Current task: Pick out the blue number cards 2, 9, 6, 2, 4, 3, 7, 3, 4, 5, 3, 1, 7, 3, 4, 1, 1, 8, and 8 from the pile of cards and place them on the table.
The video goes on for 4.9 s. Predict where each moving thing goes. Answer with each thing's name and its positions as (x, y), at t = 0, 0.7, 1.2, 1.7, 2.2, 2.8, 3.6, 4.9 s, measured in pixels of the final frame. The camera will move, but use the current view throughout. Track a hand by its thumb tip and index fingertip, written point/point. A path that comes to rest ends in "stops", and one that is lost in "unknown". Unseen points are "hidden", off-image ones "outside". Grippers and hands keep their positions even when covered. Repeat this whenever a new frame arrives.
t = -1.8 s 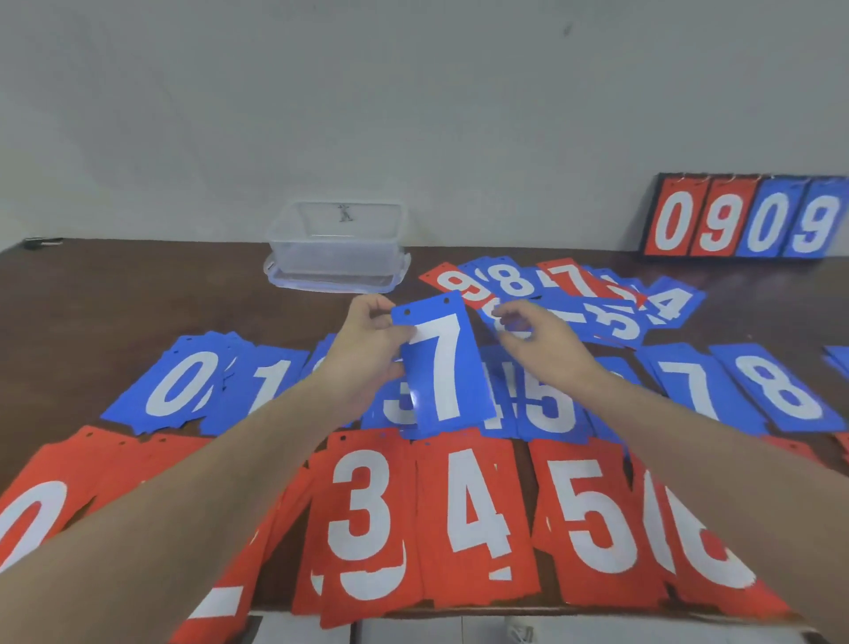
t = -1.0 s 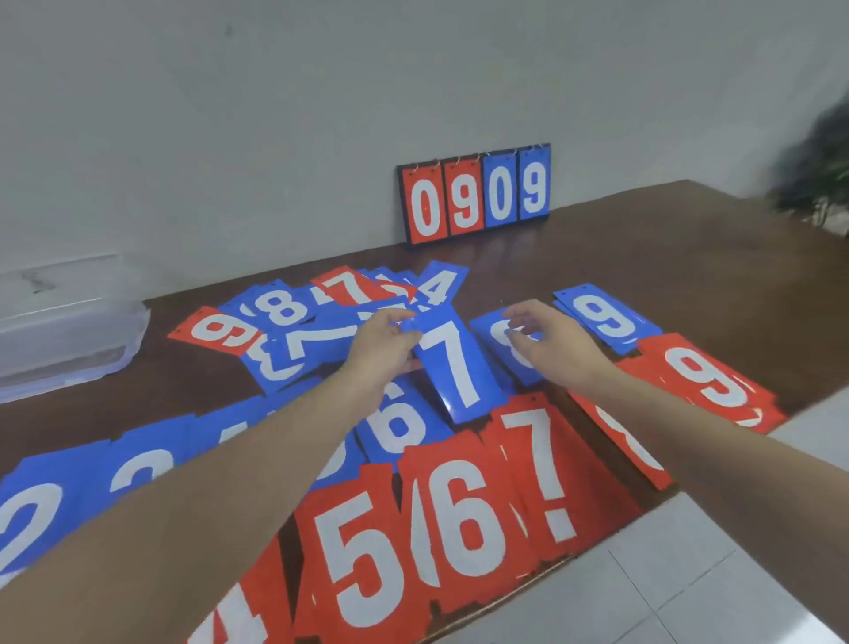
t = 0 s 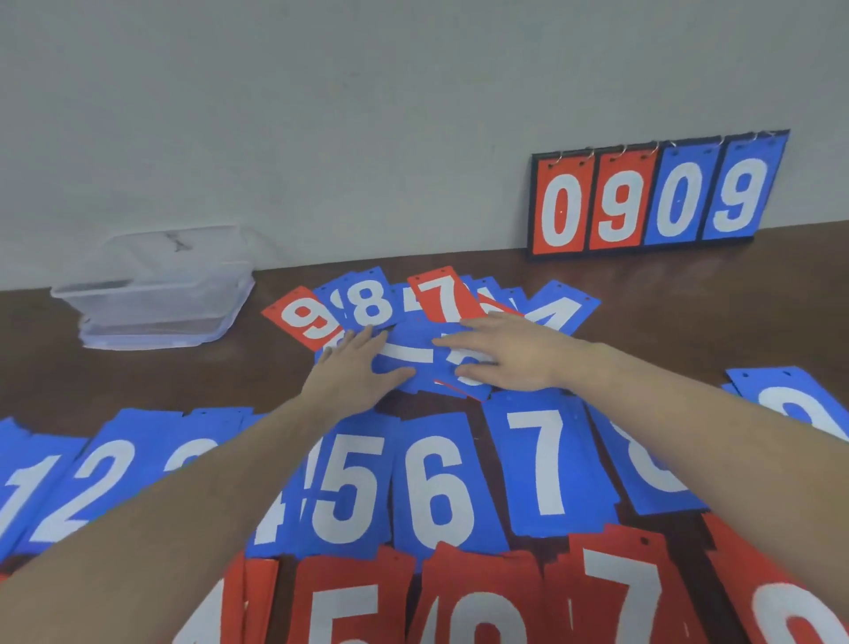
blue number 7 card: (402, 353) (370, 335) (374, 319) (349, 339) (285, 380) (26, 452) (117, 467) (545, 458)
blue number 3 card: (464, 356) (467, 336) (463, 341) (467, 324) (416, 336) (214, 422) (185, 483) (185, 483)
blue number 3 card: hidden hidden hidden hidden hidden (432, 354) (432, 354) (466, 346)
left hand: (411, 366)/(384, 325) (388, 346)/(348, 304) (386, 336)/(355, 287) (358, 367)/(328, 298) (272, 424)/(238, 310) (31, 439)/(3, 393) (112, 434)/(99, 392) (459, 341)/(431, 314)
right hand: (460, 365)/(435, 337) (462, 354)/(436, 293) (459, 360)/(437, 297) (466, 338)/(455, 259) (420, 326)/(423, 270) (215, 411)/(221, 357) (260, 389)/(262, 364) (553, 337)/(567, 302)

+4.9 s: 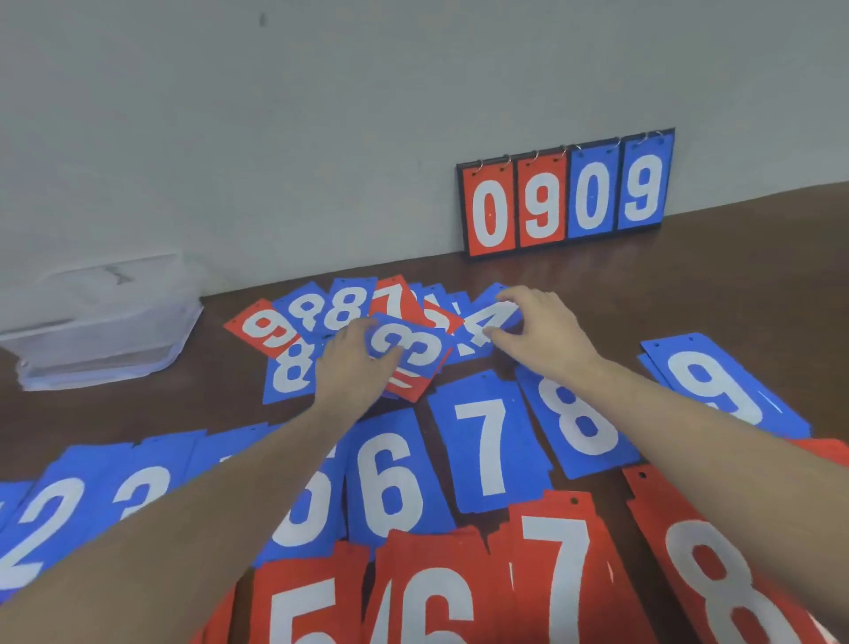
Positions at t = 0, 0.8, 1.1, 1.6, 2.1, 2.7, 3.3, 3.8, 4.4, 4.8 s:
blue number 3 card: (407, 345) (416, 342) (407, 322) (353, 359) (160, 460) (126, 518) stops
blue number 4 card: (488, 319) (486, 317) (499, 296) (459, 332) (327, 377) (253, 421) (222, 492) (220, 506) stops
red number 6 card: (406, 380) (406, 380) (406, 380) (406, 380) (406, 380) (406, 380) (406, 380) (406, 380) (395, 359) (388, 367)
left hand: (401, 342)/(375, 320) (415, 344)/(392, 320) (414, 334)/(400, 298) (350, 384)/(317, 308) (143, 434)/(146, 408) (124, 493)/(132, 447) (154, 466)/(173, 436) (180, 439)/(200, 417) (288, 330)/(275, 304) (286, 335)/(263, 309)
right hand: (486, 329)/(497, 295) (479, 328)/(494, 271) (501, 317)/(521, 244) (452, 353)/(493, 258) (321, 373)/(336, 310) (248, 425)/(267, 351) (230, 450)/(239, 420) (278, 423)/(274, 404) (385, 353)/(376, 333) (368, 372)/(370, 338)

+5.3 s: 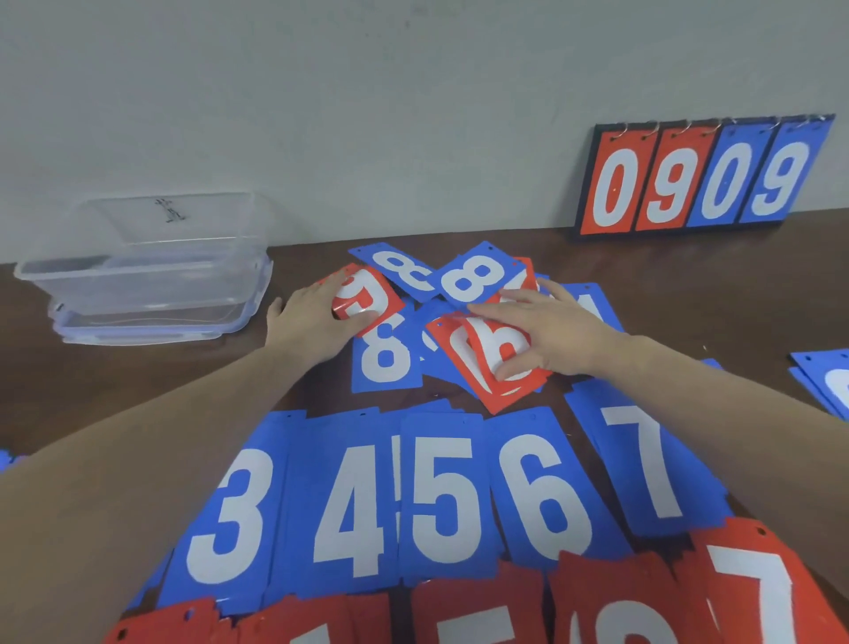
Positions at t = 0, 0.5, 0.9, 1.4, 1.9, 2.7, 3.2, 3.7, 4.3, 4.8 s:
red number 9 card: (363, 297) (347, 284) (343, 326) (282, 397) (335, 432) (571, 487) (675, 491) outside outside outside
red number 6 card: (496, 348) (492, 333) (475, 330) (445, 388) (515, 468) outside stops
left hand: (374, 307)/(343, 265) (358, 301)/(319, 246) (337, 377)/(282, 265) (263, 453)/(239, 389) (306, 493)/(294, 411) (531, 513)/(536, 449) (630, 479)/(638, 462) outside outside (745, 384)/(746, 380)
right hand: (489, 374)/(470, 303) (481, 339)/(481, 261) (471, 364)/(508, 257) (457, 372)/(457, 351) (519, 477)/(554, 379) (697, 587)/(715, 544) (822, 475)/(808, 434) outside outside outside/(834, 408)

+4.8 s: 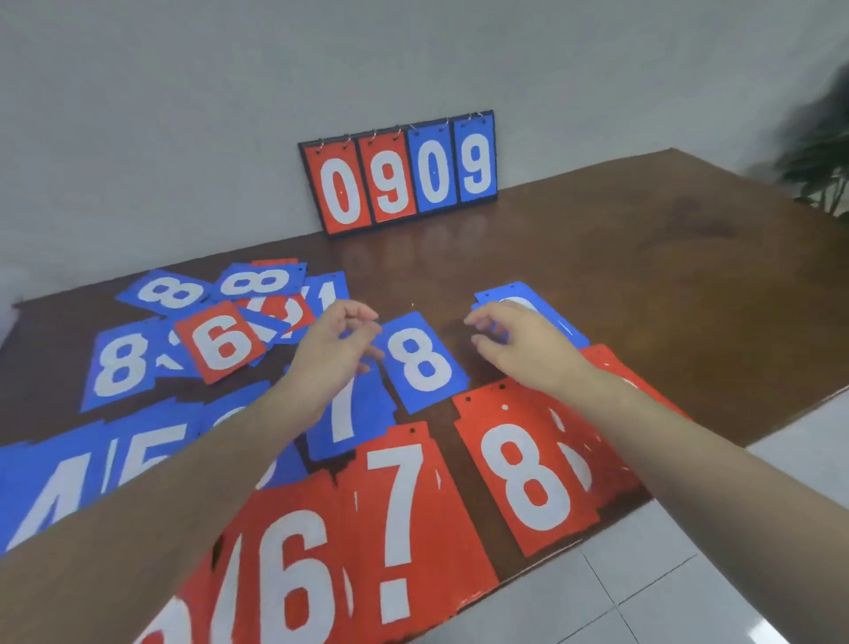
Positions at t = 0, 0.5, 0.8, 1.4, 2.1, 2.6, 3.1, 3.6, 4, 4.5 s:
red number 6 card: (220, 341) (220, 341) (226, 342) (221, 336) (210, 336) (297, 340) (355, 360) (421, 391) (326, 499) (322, 537)
blue number 8 card: (256, 281) (256, 281) (252, 281) (250, 273) (323, 297) (431, 339) (414, 355) stops
left hand: (374, 322)/(376, 319) (202, 322)/(193, 313) (229, 350)/(201, 301) (220, 342)/(192, 291) (227, 347)/(126, 263) (301, 361)/(241, 272) (346, 369)/(315, 288) (391, 342)/(378, 306) (223, 361)/(225, 339) (149, 367)/(153, 343)
right hand: (477, 341)/(467, 326) (296, 319)/(292, 302) (269, 288)/(267, 269) (269, 279)/(252, 225) (345, 287)/(349, 278) (422, 300)/(417, 296) (417, 301)/(418, 286) (434, 351)/(431, 327) (337, 445)/(317, 426) (272, 436)/(271, 421)

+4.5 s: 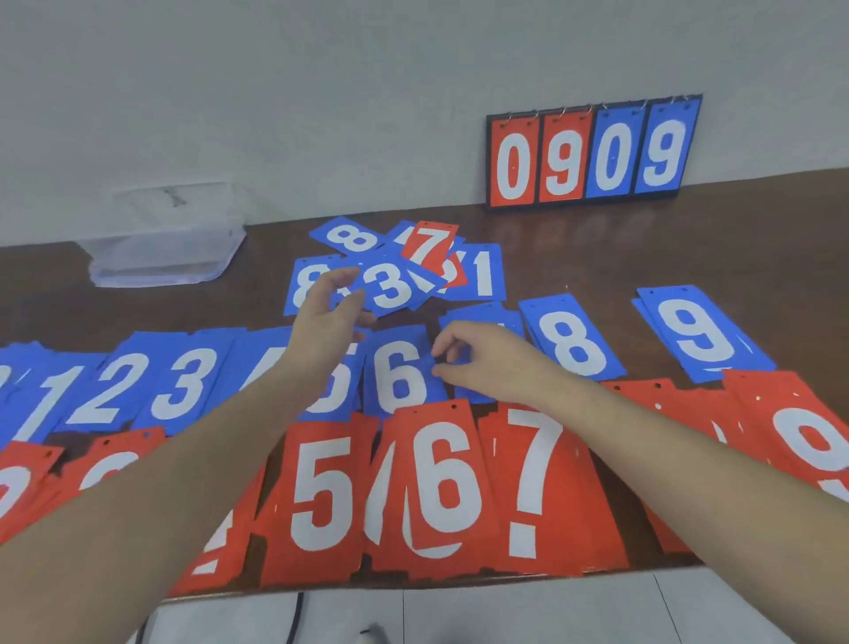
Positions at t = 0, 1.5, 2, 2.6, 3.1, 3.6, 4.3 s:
blue number 3 card: (389, 284) (356, 290) (348, 266) (330, 268) (276, 309) (165, 376) (172, 379)
blue number 1 card: hidden (399, 275) (405, 279) (423, 258) (390, 275) (280, 309) (114, 334)
left hand: (357, 288)/(361, 270) (354, 303)/(348, 261) (347, 275)/(330, 231) (334, 306)/(297, 224) (265, 341)/(257, 289) (127, 392)/(114, 346) outside
right hand: (435, 370)/(435, 357) (399, 302)/(379, 250) (393, 300)/(381, 245) (443, 286)/(455, 218) (407, 280)/(407, 278) (291, 327)/(293, 239) (121, 338)/(132, 278)

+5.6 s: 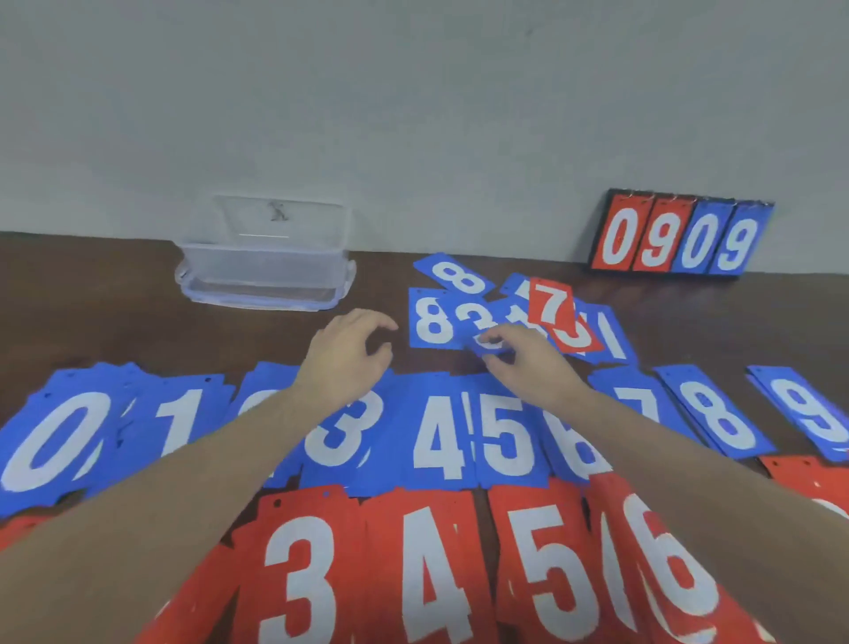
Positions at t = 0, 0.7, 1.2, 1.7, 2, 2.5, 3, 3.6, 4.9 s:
blue number 3 card: (475, 320) (490, 327) (486, 327) (494, 327) (514, 323) (502, 324) (497, 333) (456, 337) (341, 422)
red number 7 card: (552, 304) (550, 306) (544, 308) (547, 319) (546, 321) (548, 330) (545, 333) (505, 314) (427, 359)
left hand: (386, 344)/(394, 328) (511, 340)/(477, 298) (499, 333)/(477, 301) (502, 327)/(487, 297) (516, 323)/(512, 277) (504, 331)/(500, 285) (495, 349)/(473, 280) (450, 357)/(435, 288) (310, 405)/(340, 387)
right hand: (487, 357)/(479, 342) (552, 310)/(554, 279) (548, 315)/(555, 279) (548, 318)/(560, 268) (555, 336)/(558, 286) (560, 327)/(556, 287) (550, 349)/(551, 302) (525, 333)/(533, 267) (446, 353)/(446, 330)

